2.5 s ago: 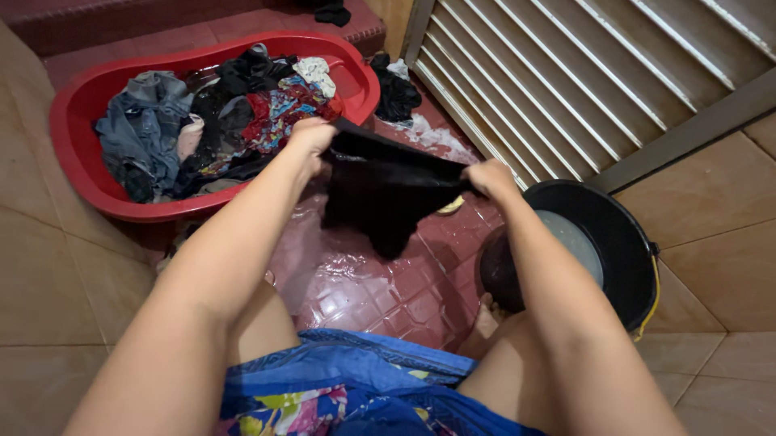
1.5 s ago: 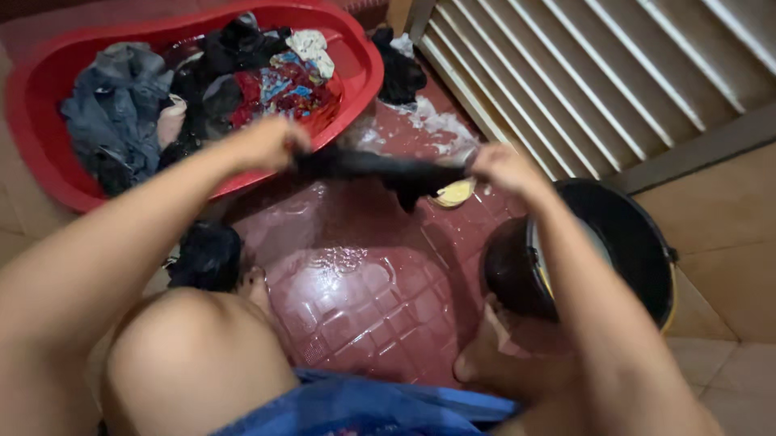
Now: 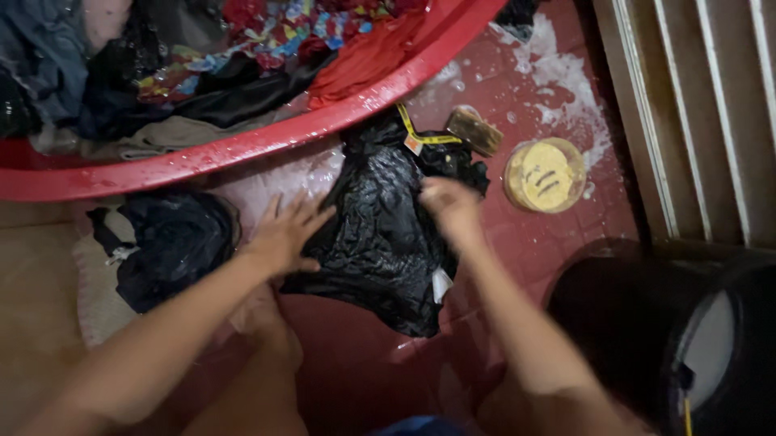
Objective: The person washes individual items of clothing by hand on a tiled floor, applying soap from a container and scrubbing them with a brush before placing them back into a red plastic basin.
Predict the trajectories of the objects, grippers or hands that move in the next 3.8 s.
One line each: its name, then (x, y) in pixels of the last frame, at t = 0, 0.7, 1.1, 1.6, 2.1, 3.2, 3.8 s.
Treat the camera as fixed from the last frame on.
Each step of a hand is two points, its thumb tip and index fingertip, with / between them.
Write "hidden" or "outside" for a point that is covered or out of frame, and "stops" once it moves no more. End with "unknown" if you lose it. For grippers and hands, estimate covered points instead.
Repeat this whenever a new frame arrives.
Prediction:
black shorts with yellow trim: (386, 230) (380, 219) (379, 221) (392, 223) (384, 225) (380, 219) (380, 200)
wooden scrub brush: (474, 130) (474, 130) (474, 130) (460, 121) (388, 156) (393, 127) (357, 211)
left hand: (315, 267)/(330, 204) (295, 282)/(318, 211) (293, 282)/(318, 210) (307, 300)/(313, 291) (296, 291)/(296, 294) (306, 281)/(306, 281) (301, 268)/(300, 261)
right hand: (430, 196)/(433, 181) (367, 242)/(364, 215) (367, 259)/(356, 232) (465, 134)/(480, 105) (384, 179)/(366, 160) (366, 146)/(368, 145) (384, 219)/(373, 201)

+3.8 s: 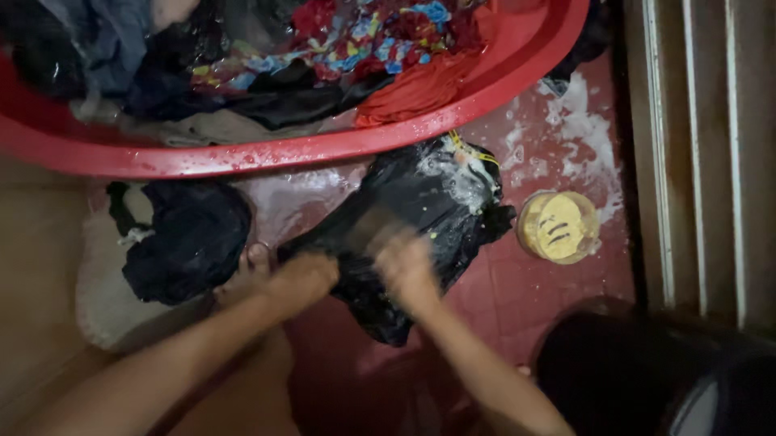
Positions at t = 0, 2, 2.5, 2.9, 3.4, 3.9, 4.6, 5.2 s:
black shorts with yellow trim: (400, 224) (365, 234) (368, 234) (367, 222) (377, 235) (381, 236) (390, 241) (415, 201)
wooden scrub brush: (380, 233) (436, 246) (374, 275) (373, 239) (438, 161) (481, 154) (534, 165) (534, 165)
left hand: (309, 274)/(309, 266) (322, 313)/(311, 313) (318, 313)/(307, 312) (323, 310)/(314, 307) (331, 308)/(323, 306) (329, 305)/(320, 297) (318, 246)/(324, 235) (367, 288)/(375, 277)
right hand: (405, 246)/(400, 228) (459, 242)/(451, 231) (384, 271)/(372, 261) (396, 209)/(398, 205) (399, 190)/(395, 179) (474, 147)/(484, 131) (438, 187)/(448, 171) (526, 228)/(525, 209)

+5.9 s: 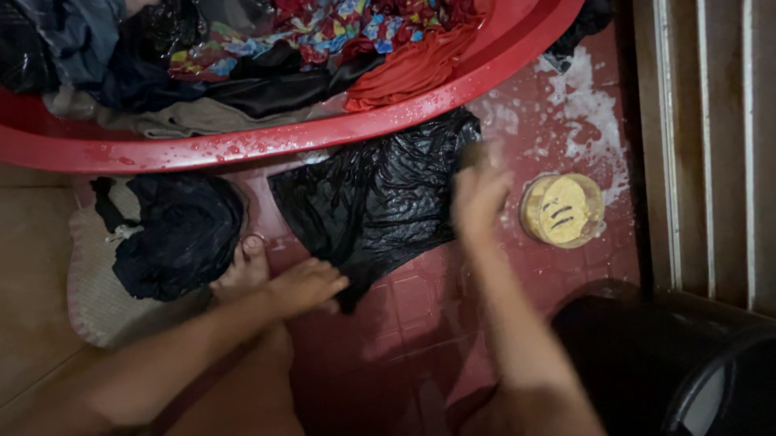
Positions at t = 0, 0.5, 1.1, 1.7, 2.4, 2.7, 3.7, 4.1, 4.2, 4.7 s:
black shorts with yellow trim: (376, 200) (385, 198) (372, 213) (383, 208) (370, 223) (378, 222) (392, 219) (380, 198) (375, 202) (123, 212)
wooden scrub brush: (477, 163) (381, 240) (466, 163) (334, 243) (443, 140) (487, 153) (513, 161) stops
left hand: (333, 298)/(340, 295) (327, 295)/(328, 290) (324, 294)/(312, 297) (326, 295)/(313, 294) (328, 299)/(314, 294) (329, 299)/(315, 297) (398, 236)/(407, 221) (430, 185)/(362, 117) (416, 200)/(356, 123) (181, 189)/(136, 124)
right hand: (468, 171)/(489, 150) (415, 205)/(408, 214) (440, 167)/(439, 153) (365, 213)/(361, 197) (410, 145)/(404, 136) (474, 170)/(468, 149) (444, 186)/(411, 165) (378, 216)/(362, 203) (369, 236)/(362, 211) (165, 269)/(175, 189)

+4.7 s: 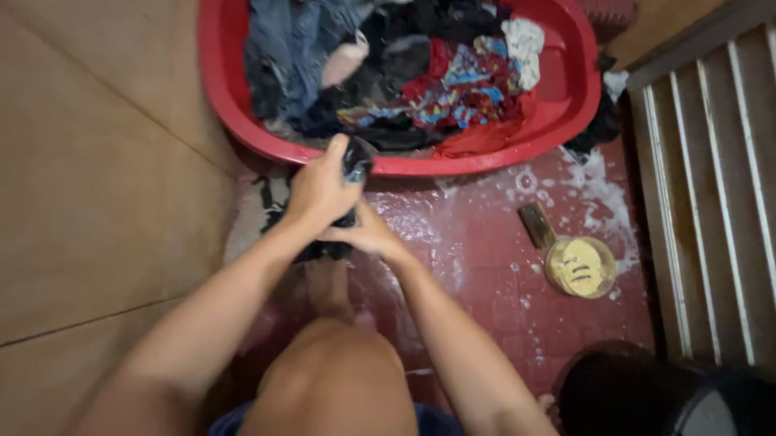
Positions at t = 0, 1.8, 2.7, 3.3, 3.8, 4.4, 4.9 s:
black shorts with yellow trim: (349, 176) (304, 204) stops
blue-grey boxer shorts: (291, 55) (642, 145) (495, 257) (492, 263) (476, 263) (467, 265) (466, 263)
left hand: (356, 181)/(348, 143) outside (435, 261)/(448, 238) (442, 225)/(440, 191) (447, 310)/(465, 259) (432, 294)/(428, 240) (419, 302)/(419, 237)
right hand: (330, 227)/(342, 186) (552, 226)/(608, 170) (478, 287)/(486, 265) (510, 317)/(513, 308) (542, 303)/(545, 297) (478, 307)/(471, 285) (429, 289)/(437, 264)

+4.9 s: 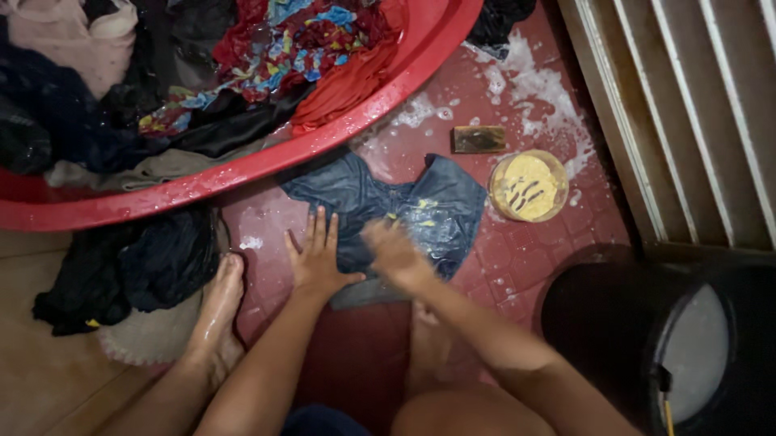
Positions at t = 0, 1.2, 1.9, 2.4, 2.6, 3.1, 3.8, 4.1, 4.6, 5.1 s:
wooden scrub brush: (479, 139) (479, 139) (479, 139) (479, 139) (479, 139) (479, 139) (479, 139) (485, 147) (392, 279) (440, 214)
blue-grey boxer shorts: (386, 224) (381, 225) (380, 227) (380, 228) (383, 229) (382, 232) (376, 238) (377, 241) (378, 235) (370, 239)
round tub of yellow soap: (529, 185) (529, 185) (529, 185) (529, 185) (529, 185) (529, 185) (529, 185) (529, 185) (529, 185) (582, 180)
left hand: (363, 280)/(332, 212) (362, 250)/(337, 205) (315, 233)/(345, 201) (305, 232)/(335, 201) (365, 264)/(368, 223) (382, 308)/(377, 241) (377, 314)/(374, 242) (378, 309)/(367, 238) (384, 309)/(338, 247) (375, 306)/(330, 243)
right hand: (377, 255)/(374, 226) (428, 207)/(435, 177) (435, 217)/(442, 202) (490, 176)/(501, 171) (443, 223)/(438, 216) (436, 232)/(421, 231) (429, 247)/(429, 226) (466, 182)/(464, 146) (390, 227)/(383, 192) (435, 218)/(434, 193)

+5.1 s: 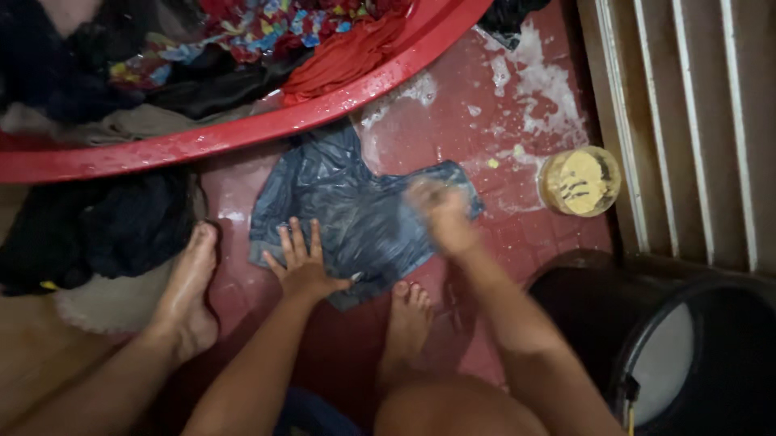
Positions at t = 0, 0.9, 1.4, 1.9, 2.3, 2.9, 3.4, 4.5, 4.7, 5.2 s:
wooden scrub brush: (430, 200) (378, 225) (435, 222) (462, 208) (410, 213) (453, 179) (512, 173) stops
blue-grey boxer shorts: (354, 218) (355, 214) (355, 215) (355, 218) (351, 214) (351, 218) (347, 221) (392, 230) (387, 234) (390, 221)
left hand: (352, 287)/(311, 218) (357, 286)/(314, 218) (353, 285)/(311, 217) (356, 288)/(311, 221) (352, 285)/(309, 216) (350, 286)/(311, 218) (347, 291)/(320, 216) (324, 193)/(312, 178) (354, 243)/(348, 190) (346, 264)/(317, 185)
right hand: (424, 203)/(426, 177) (396, 207)/(396, 190) (434, 217)/(433, 204) (455, 207)/(444, 201) (430, 214)/(416, 196) (432, 195)/(422, 179) (430, 197)/(427, 173) (462, 185)/(477, 168) (435, 149)/(450, 137) (486, 178)/(507, 155)

